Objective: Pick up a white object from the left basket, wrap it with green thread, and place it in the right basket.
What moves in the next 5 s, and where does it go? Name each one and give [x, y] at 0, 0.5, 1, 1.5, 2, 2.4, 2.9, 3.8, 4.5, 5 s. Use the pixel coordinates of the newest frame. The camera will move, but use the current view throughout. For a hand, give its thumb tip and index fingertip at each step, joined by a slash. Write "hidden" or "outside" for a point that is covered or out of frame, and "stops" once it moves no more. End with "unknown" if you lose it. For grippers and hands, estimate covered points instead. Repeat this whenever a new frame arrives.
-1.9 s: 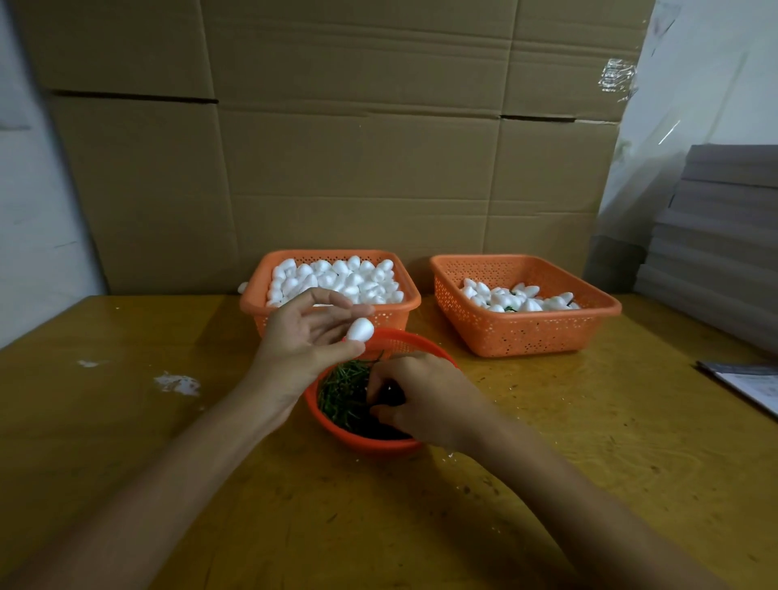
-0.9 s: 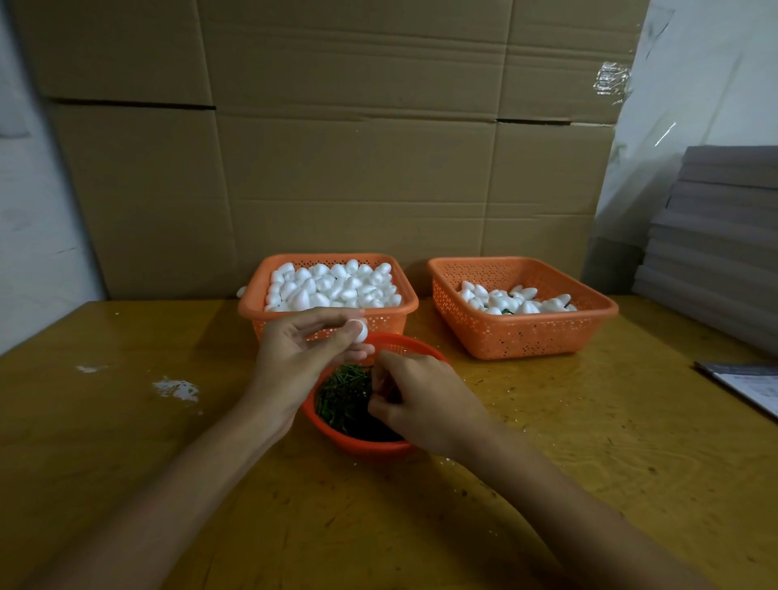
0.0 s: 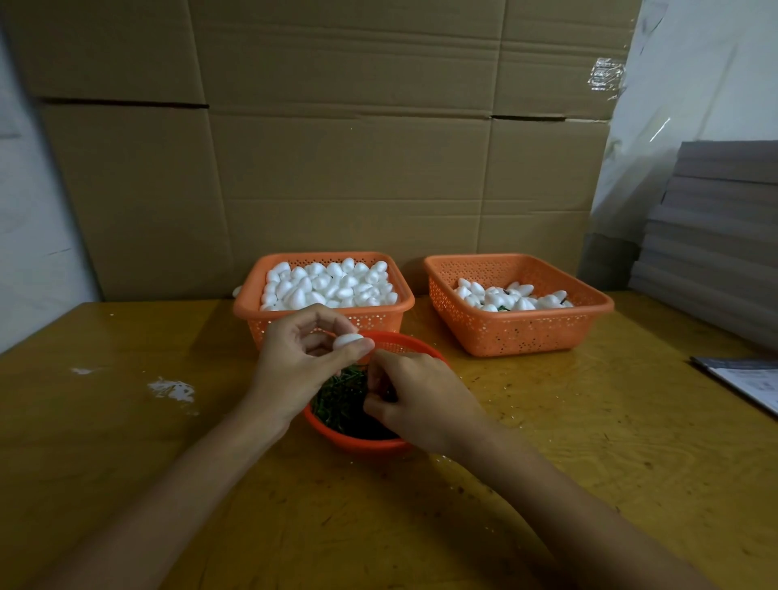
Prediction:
white foam bud: [348, 341] [337, 327] [347, 336] [348, 340] [348, 337] [358, 341] [375, 351] hidden hidden hidden
short green stem: hidden hidden [371, 366] [383, 328] [370, 345] [376, 348] hidden hidden hidden hidden
left hand: [370, 343]/[355, 336] [324, 318]/[348, 314] [353, 352]/[338, 306] [348, 357]/[345, 320] [339, 335]/[359, 323] [359, 347]/[364, 327] [378, 355]/[376, 335] [348, 326]/[360, 324] [335, 289]/[325, 277] [319, 277]/[322, 276]
right hand: [362, 399]/[372, 385] [363, 398]/[372, 386] [370, 383]/[368, 359] [393, 332]/[389, 328] [381, 349]/[380, 340] [380, 352]/[390, 338] [376, 361]/[397, 332] [534, 305]/[536, 285] [350, 408]/[349, 392] [352, 406]/[348, 397]

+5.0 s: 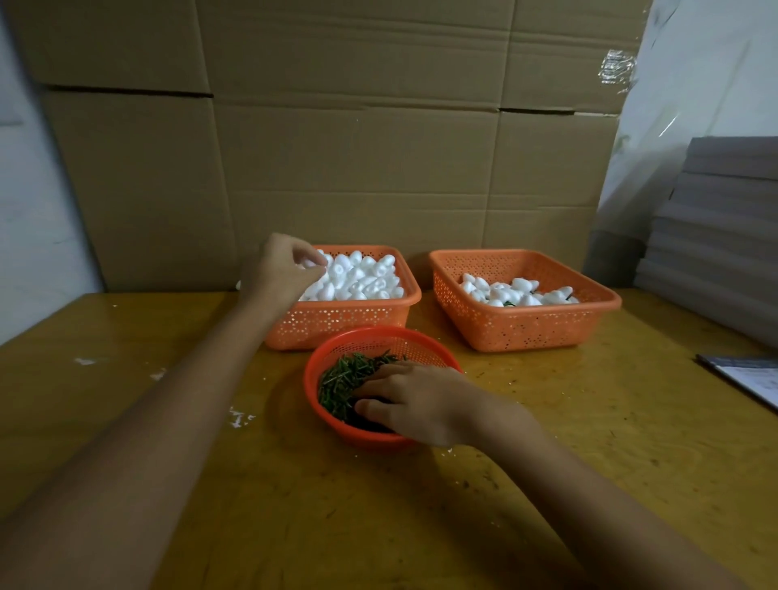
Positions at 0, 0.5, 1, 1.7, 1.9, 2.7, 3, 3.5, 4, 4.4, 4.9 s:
white foam bud: [309, 263] [331, 255] [350, 324] [344, 321] [343, 324] [337, 328] [338, 330] [340, 330] [337, 321] [340, 325] [344, 331]
short green stem: hidden hidden hidden [383, 337] [379, 343] [372, 361] hidden hidden hidden hidden [369, 350]
left hand: [323, 270]/[327, 269] [337, 266]/[329, 240] [352, 328]/[352, 301] [345, 329]/[344, 300] [345, 331]/[346, 305] [344, 342]/[342, 319] [348, 344]/[341, 309] [356, 342]/[343, 299] [338, 324]/[334, 303] [339, 328]/[331, 310] [341, 341]/[334, 323]
right hand: [357, 399]/[352, 390] [358, 399]/[355, 389] [367, 407]/[352, 394] [385, 347]/[376, 356] [386, 349]/[373, 358] [389, 363]/[368, 366] [387, 369]/[367, 368] [382, 365]/[373, 377] [383, 350]/[390, 379] [383, 358]/[397, 383] [389, 357]/[374, 354]

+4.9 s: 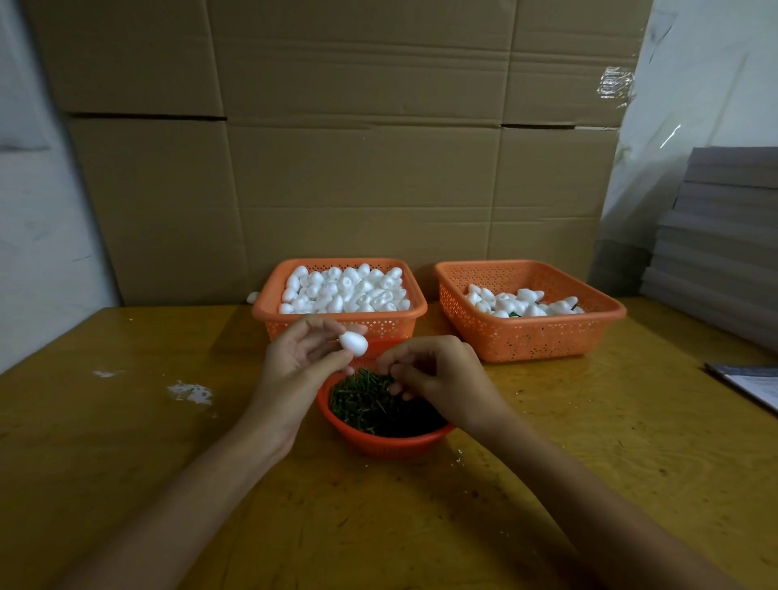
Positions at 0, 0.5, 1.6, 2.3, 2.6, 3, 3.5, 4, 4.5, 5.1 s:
white foam bud: [354, 343] [361, 341] [534, 265] hidden hidden hidden hidden hidden hidden hidden
white foam bud: hidden hidden hidden hidden hidden hidden hidden [366, 297] [378, 328] [371, 325]
short green stem: [378, 361] [381, 352] [543, 280] hidden hidden hidden hidden hidden hidden hidden
left hand: [351, 353]/[344, 336] [358, 346]/[359, 324] [401, 388]/[401, 406] [403, 403]/[398, 426] [386, 407]/[383, 411] [342, 289]/[328, 287] [328, 296]/[313, 316] [377, 311]/[363, 281] [381, 339]/[376, 304] [374, 337]/[373, 314]
right hand: [397, 368]/[382, 366] [389, 362]/[388, 356] [542, 282]/[542, 279] [494, 299]/[496, 299] [390, 386]/[389, 395] [388, 397]/[372, 390] [389, 395]/[375, 390] [387, 398]/[374, 393] [385, 399]/[379, 397] [404, 356]/[410, 387]

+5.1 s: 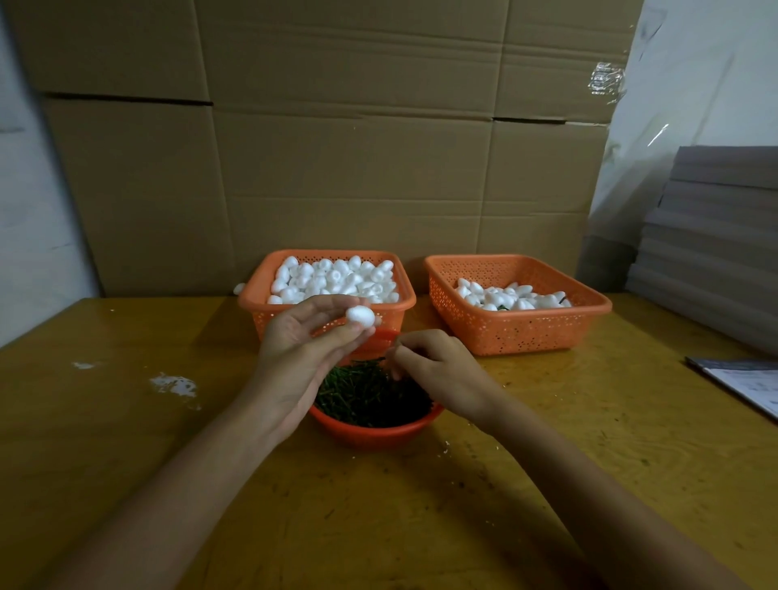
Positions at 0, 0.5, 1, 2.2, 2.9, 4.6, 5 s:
white foam bud: [360, 316] [358, 324] [364, 330] [361, 320] [377, 334] hidden hidden
left hand: [362, 328]/[362, 305] [367, 343]/[360, 305] [375, 346]/[371, 318] [357, 320]/[358, 299] [377, 339]/[375, 316] unknown
right hand: [393, 348]/[398, 379] [393, 343]/[400, 377] [390, 351]/[386, 380] [398, 340]/[395, 340] [397, 346]/[395, 344] [363, 397]/[353, 382] [366, 399]/[357, 384]

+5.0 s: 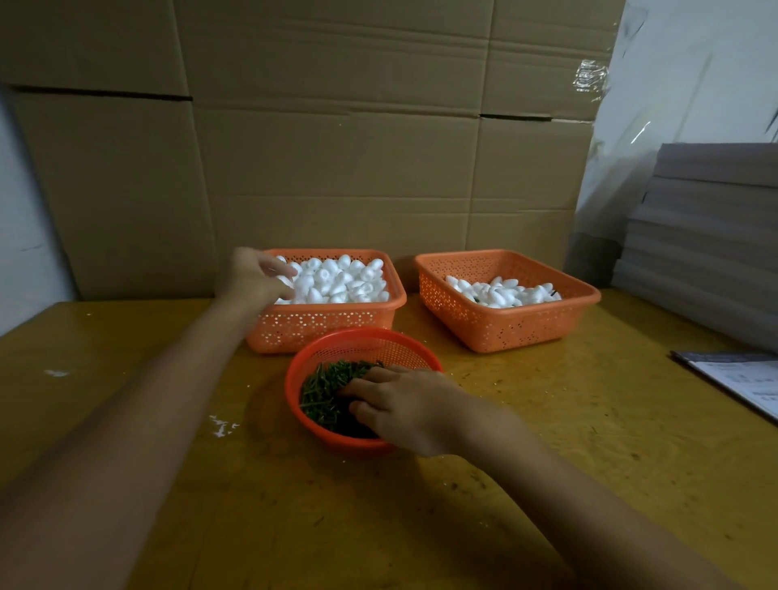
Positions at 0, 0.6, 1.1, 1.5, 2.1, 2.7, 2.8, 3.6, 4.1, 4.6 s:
white foam bud: [283, 281] [354, 329] [345, 328] [351, 335] [352, 344] [352, 343] [354, 340] [340, 324] [345, 331] [352, 335]
short green stem: hidden hidden hidden hidden hidden hidden hidden [384, 351] [394, 333] [381, 334]
left hand: [293, 299]/[295, 278] [353, 332]/[362, 312] [341, 338]/[355, 315] [346, 335]/[360, 318] [364, 367]/[351, 311] [360, 366]/[352, 341] [359, 361]/[355, 335] [335, 322]/[340, 299] [343, 333]/[344, 310] [348, 338]/[347, 321]
right hand: [356, 400]/[347, 385] [351, 402]/[343, 384] [356, 415]/[349, 400] [357, 415]/[354, 403] [355, 413]/[352, 398] [357, 391]/[363, 380] [361, 376]/[369, 370] [376, 353]/[375, 355] [400, 329]/[402, 332] [398, 335]/[399, 334]

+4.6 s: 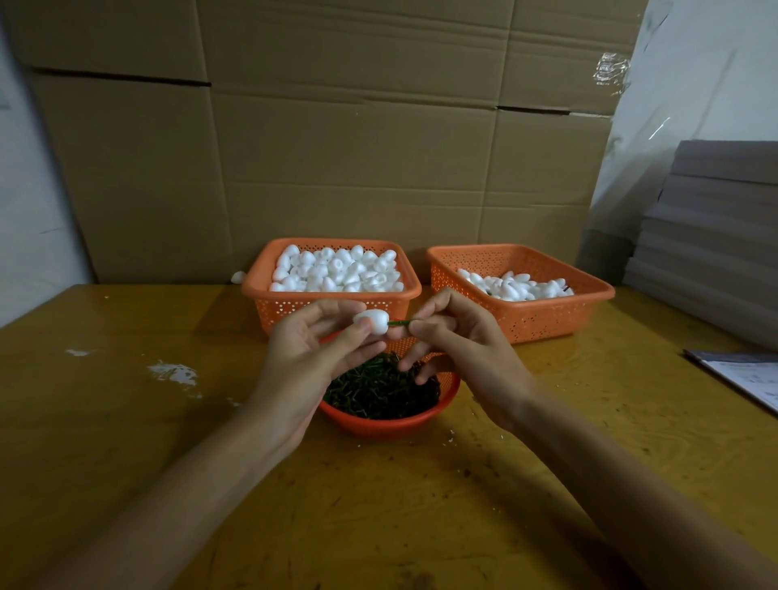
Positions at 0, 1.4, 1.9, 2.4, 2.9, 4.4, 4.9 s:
left hand: [367, 324]/[365, 309] [415, 391]/[395, 410] [387, 368]/[392, 369] [378, 365]/[384, 329] [361, 371]/[384, 348] [342, 272]/[321, 269] [327, 269]/[322, 279]
right hand: [416, 324]/[416, 323] [466, 292]/[466, 290] [400, 374]/[390, 360] [407, 351]/[404, 348] [401, 354]/[401, 359] [394, 367]/[393, 362] [393, 367]/[393, 362]

